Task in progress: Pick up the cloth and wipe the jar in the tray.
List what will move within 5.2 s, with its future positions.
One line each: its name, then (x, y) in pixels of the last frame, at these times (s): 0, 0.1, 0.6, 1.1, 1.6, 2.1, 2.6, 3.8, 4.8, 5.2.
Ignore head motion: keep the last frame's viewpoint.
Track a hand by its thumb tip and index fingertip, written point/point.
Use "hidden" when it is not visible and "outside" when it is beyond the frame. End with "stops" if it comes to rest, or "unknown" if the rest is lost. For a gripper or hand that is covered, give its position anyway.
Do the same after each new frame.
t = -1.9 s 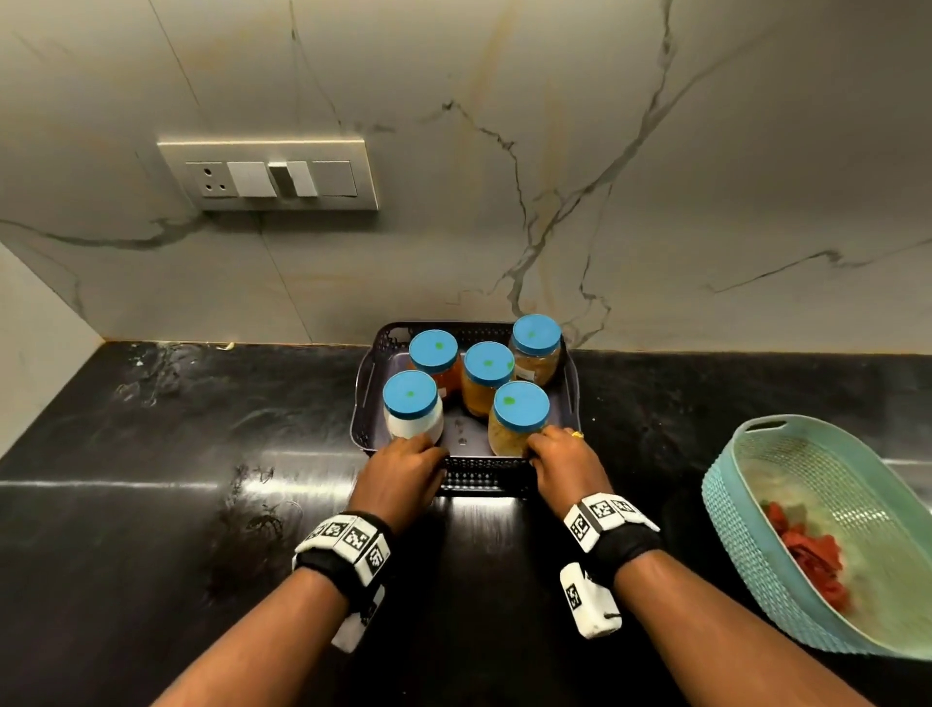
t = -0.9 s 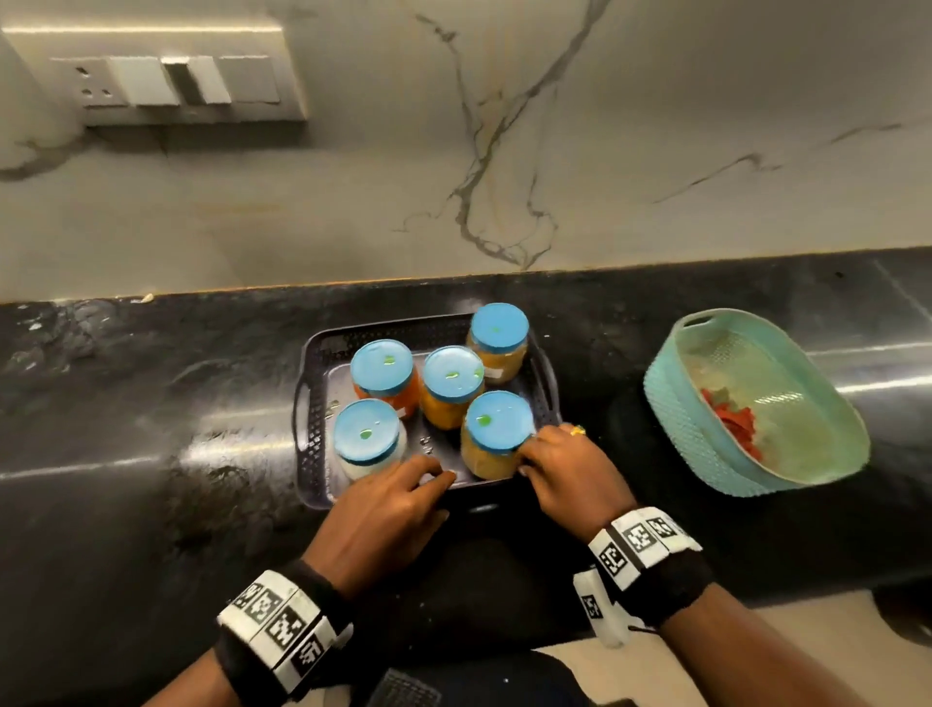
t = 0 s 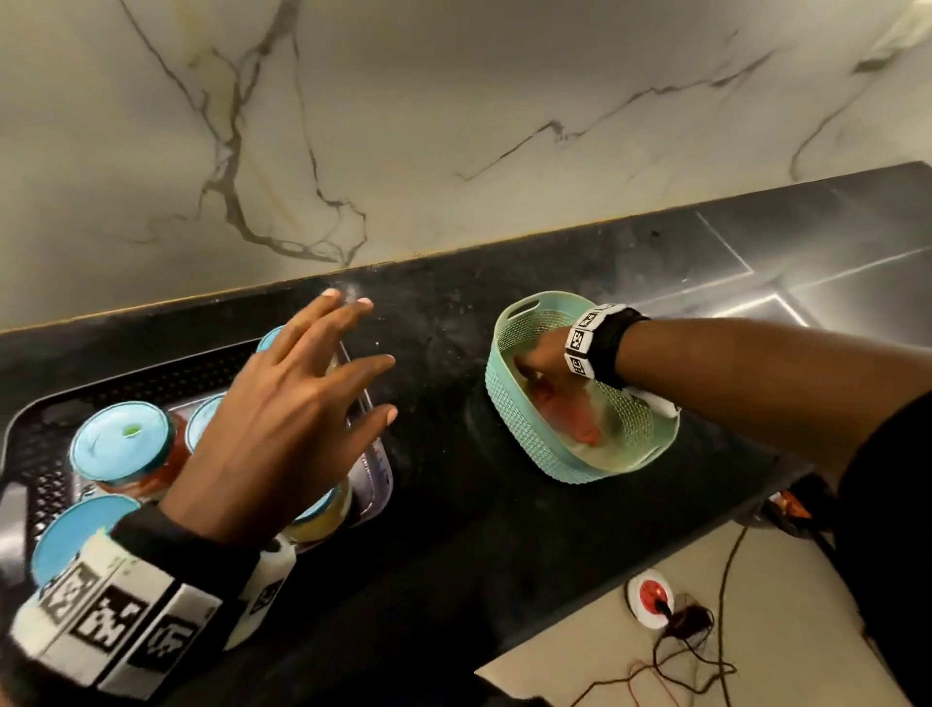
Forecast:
orange-red cloth: (568, 408) (566, 412) (571, 366) (239, 447) (55, 484) (41, 467) (51, 533) outside outside outside
salt jar with blue lid: (84, 542) (84, 542) (84, 542) (84, 542) (84, 542) (84, 542) (84, 542) outside outside outside
left hand: (388, 412)/(382, 368) (374, 407)/(370, 361) (352, 390)/(346, 343) (263, 469)/(295, 428) (46, 449)/(95, 440) (33, 437)/(23, 357) (38, 632)/(50, 504) (1, 616)/outside outside outside
right hand: (569, 414)/(538, 376) (567, 417)/(540, 386) (587, 354)/(579, 343) (276, 429)/(277, 409) (101, 463)/(125, 446) (109, 454)/(74, 402) (127, 504)/(58, 477) (25, 494)/outside outside outside

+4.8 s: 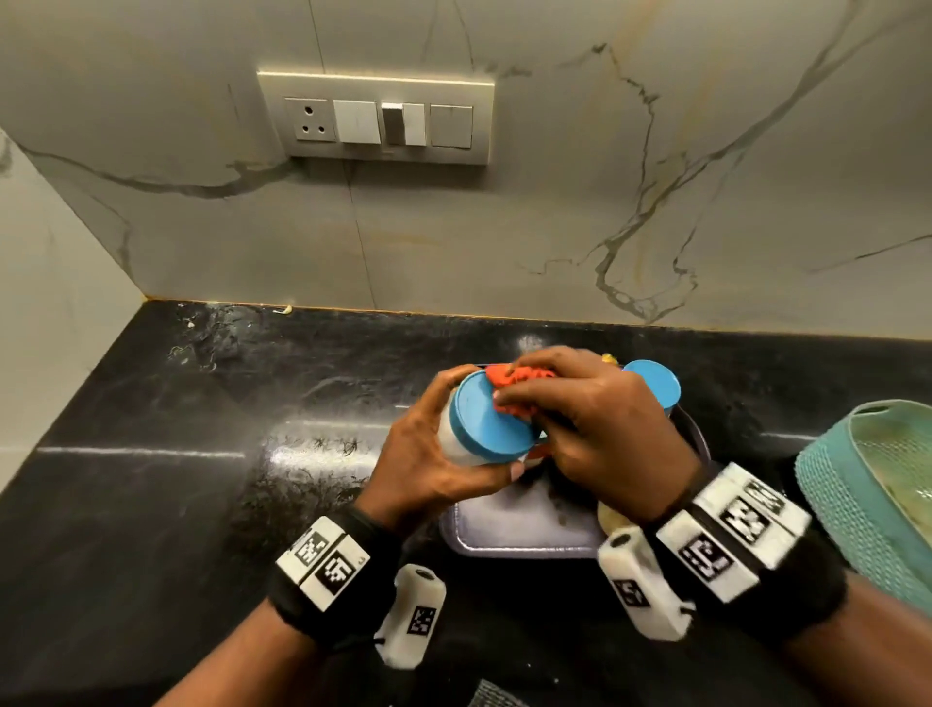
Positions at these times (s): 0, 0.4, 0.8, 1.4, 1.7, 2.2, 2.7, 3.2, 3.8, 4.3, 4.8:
orange-red cloth: (518, 385) (534, 382) (555, 384) (499, 401) (529, 362) (495, 417) (512, 399) (581, 446) (578, 382) (552, 361) (512, 351)
salt jar with blue lid: (485, 421) (495, 412) (506, 413) (517, 387) (526, 417) (492, 409) (520, 452) (514, 411) (524, 397) (531, 435) (513, 433)
left hand: (521, 464)/(486, 371) (526, 459)/(494, 363) (536, 461)/(510, 363) (542, 458)/(523, 357) (556, 463)/(548, 370) (532, 473)/(524, 383) (556, 477)/(545, 382) (549, 464)/(526, 369) (551, 450)/(533, 352) (561, 459)/(551, 362) (536, 453)/(528, 367)
right hand: (526, 407)/(502, 396) (545, 406)/(520, 391) (566, 400)/(542, 389) (532, 431)/(501, 431) (544, 387)/(520, 380) (525, 447)/(502, 454) (541, 414)/(512, 407) (581, 437)/(556, 420) (603, 377)/(558, 362) (566, 372)/(527, 350) (529, 359)/(494, 349)

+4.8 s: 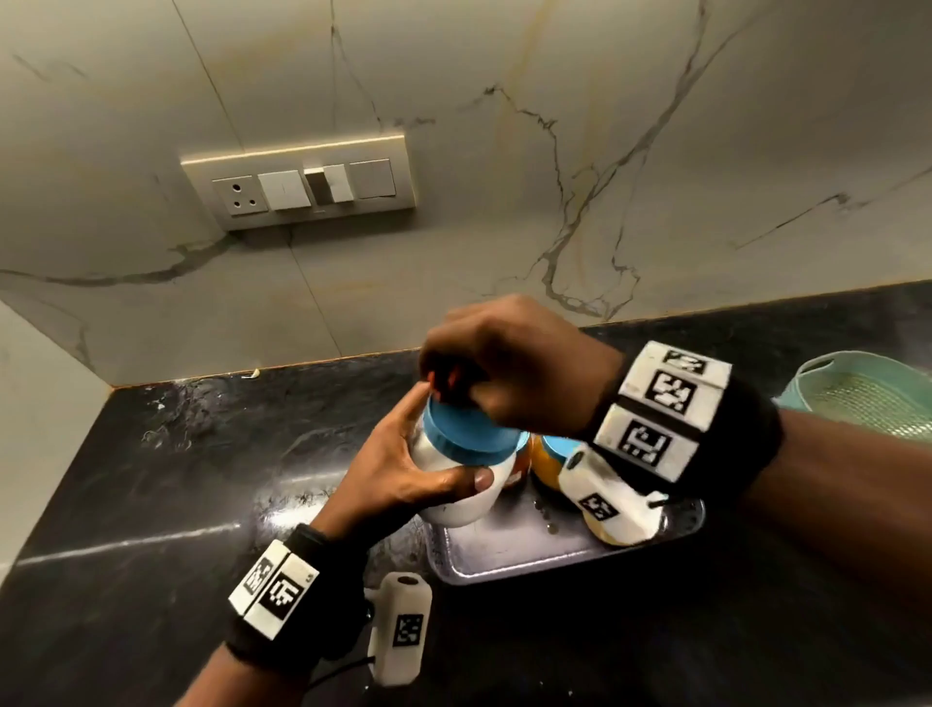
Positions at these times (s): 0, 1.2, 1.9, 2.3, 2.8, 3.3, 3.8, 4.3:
orange-red cloth: (444, 382) (462, 359) (450, 352) (457, 345) (450, 385) (462, 370) (416, 386) (444, 393)
salt jar with blue lid: (463, 458) (430, 394) (421, 399) (420, 396) (415, 398) (404, 401) (402, 387) (412, 384)
left hand: (487, 473)/(471, 391) (429, 364)/(457, 338) (410, 378)/(449, 351) (403, 378)/(449, 352) (399, 384)/(451, 361) (392, 387)/(430, 349) (408, 364)/(438, 341) (373, 345)/(429, 340)
right hand: (461, 387)/(427, 384) (459, 380)/(444, 331) (463, 355)/(440, 344) (476, 350)/(451, 338) (494, 399)/(439, 345) (468, 381)/(448, 367) (434, 409)/(417, 413) (457, 407)/(436, 396)

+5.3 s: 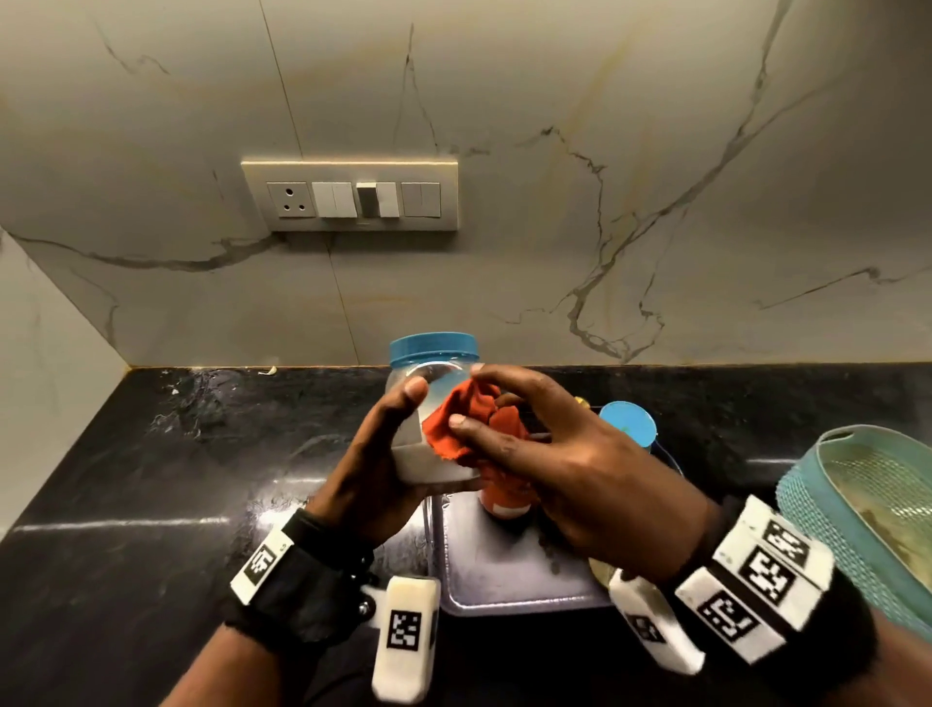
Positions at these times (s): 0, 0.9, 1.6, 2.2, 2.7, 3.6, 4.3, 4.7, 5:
orange-red cloth: (475, 427) (480, 413) (493, 382) (492, 421) (483, 371) (463, 450) (512, 363) (501, 397) (477, 449)
salt jar with blue lid: (435, 408) (444, 423) (446, 416) (438, 413) (439, 403) (452, 407) (472, 394) (466, 409) (460, 397)
left hand: (435, 391)/(479, 378) (452, 400)/(477, 367) (445, 399)/(469, 380) (436, 392)/(458, 368) (446, 386)/(464, 365) (456, 393)/(480, 384) (430, 357)/(481, 357) (466, 381)/(494, 374) (465, 378)/(497, 379)
right hand: (520, 466)/(459, 418) (513, 445)/(461, 370) (511, 384)/(478, 359) (501, 437)/(458, 371) (488, 433)/(470, 340) (471, 464)/(455, 445) (519, 366)/(505, 335) (511, 407)/(491, 381) (487, 456)/(465, 439)

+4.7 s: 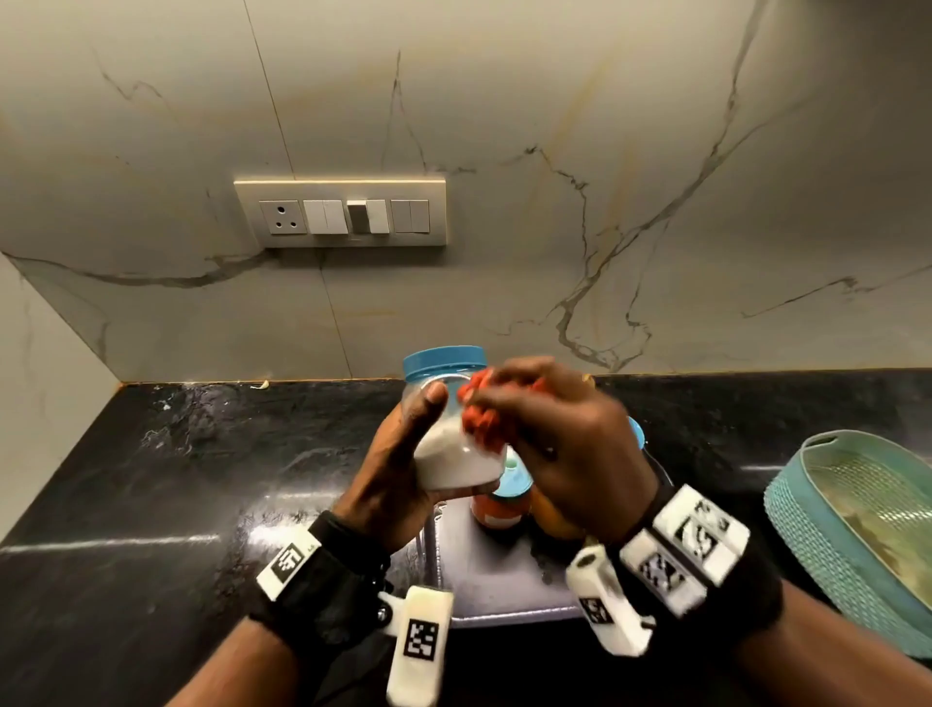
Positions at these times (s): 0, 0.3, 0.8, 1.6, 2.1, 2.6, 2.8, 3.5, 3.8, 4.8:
orange-red cloth: (486, 407) (463, 458) (508, 382) (457, 455) (507, 390) (479, 437) (519, 383) (517, 399) (477, 433) (500, 465)
salt jar with blue lid: (453, 420) (447, 407) (459, 413) (460, 391) (458, 397) (477, 414) (479, 415) (455, 393) (477, 403) (490, 409)
left hand: (452, 392)/(481, 385) (451, 389)/(484, 390) (447, 392)/(488, 378) (440, 370)/(499, 380) (440, 375)/(484, 366) (474, 385)/(491, 409) (471, 395)/(504, 386) (433, 378)/(489, 367) (472, 388)/(503, 391) (456, 395)/(513, 399)
right hand: (497, 417)/(477, 391) (473, 465)/(451, 449) (512, 390)/(501, 360) (471, 463)/(449, 446) (518, 393)/(498, 367) (491, 448)/(470, 430) (522, 384)/(508, 360) (526, 400)/(506, 377) (483, 444)/(464, 426) (509, 479)/(486, 457)

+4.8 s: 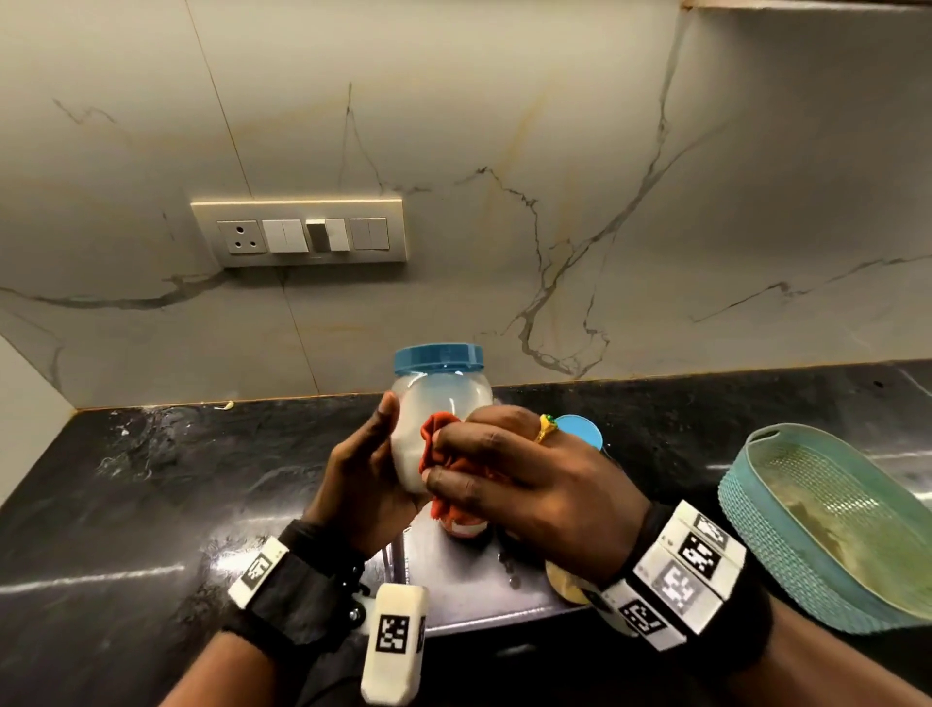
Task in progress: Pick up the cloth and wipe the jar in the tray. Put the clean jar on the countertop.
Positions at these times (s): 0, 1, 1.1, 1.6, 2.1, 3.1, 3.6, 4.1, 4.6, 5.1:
orange-red cloth: (449, 466) (603, 411) (588, 439) (586, 542) (628, 463) (452, 490) (301, 553) (333, 564) (400, 535) (701, 501)
salt jar with blue lid: (441, 414) (555, 462) (546, 452) (563, 461) (567, 480) (372, 483) (202, 555) (181, 623) stops
left hand: (404, 402)/(466, 405) (558, 445)/(573, 415) (553, 431)/(570, 410) (580, 448)/(606, 464) (601, 458)/(569, 418) (360, 447)/(376, 427) (222, 556)/(174, 510) (178, 657)/(172, 580) (185, 600)/(166, 520) (551, 570)/(517, 511)
right hand: (457, 479)/(435, 459) (604, 412)/(588, 382) (598, 456)/(578, 428) (599, 553)/(576, 539) (627, 483)/(625, 448) (438, 495)/(423, 484) (301, 563)/(276, 546) (327, 575)/(314, 549) (393, 538)/(380, 512) (696, 510)/(678, 469)

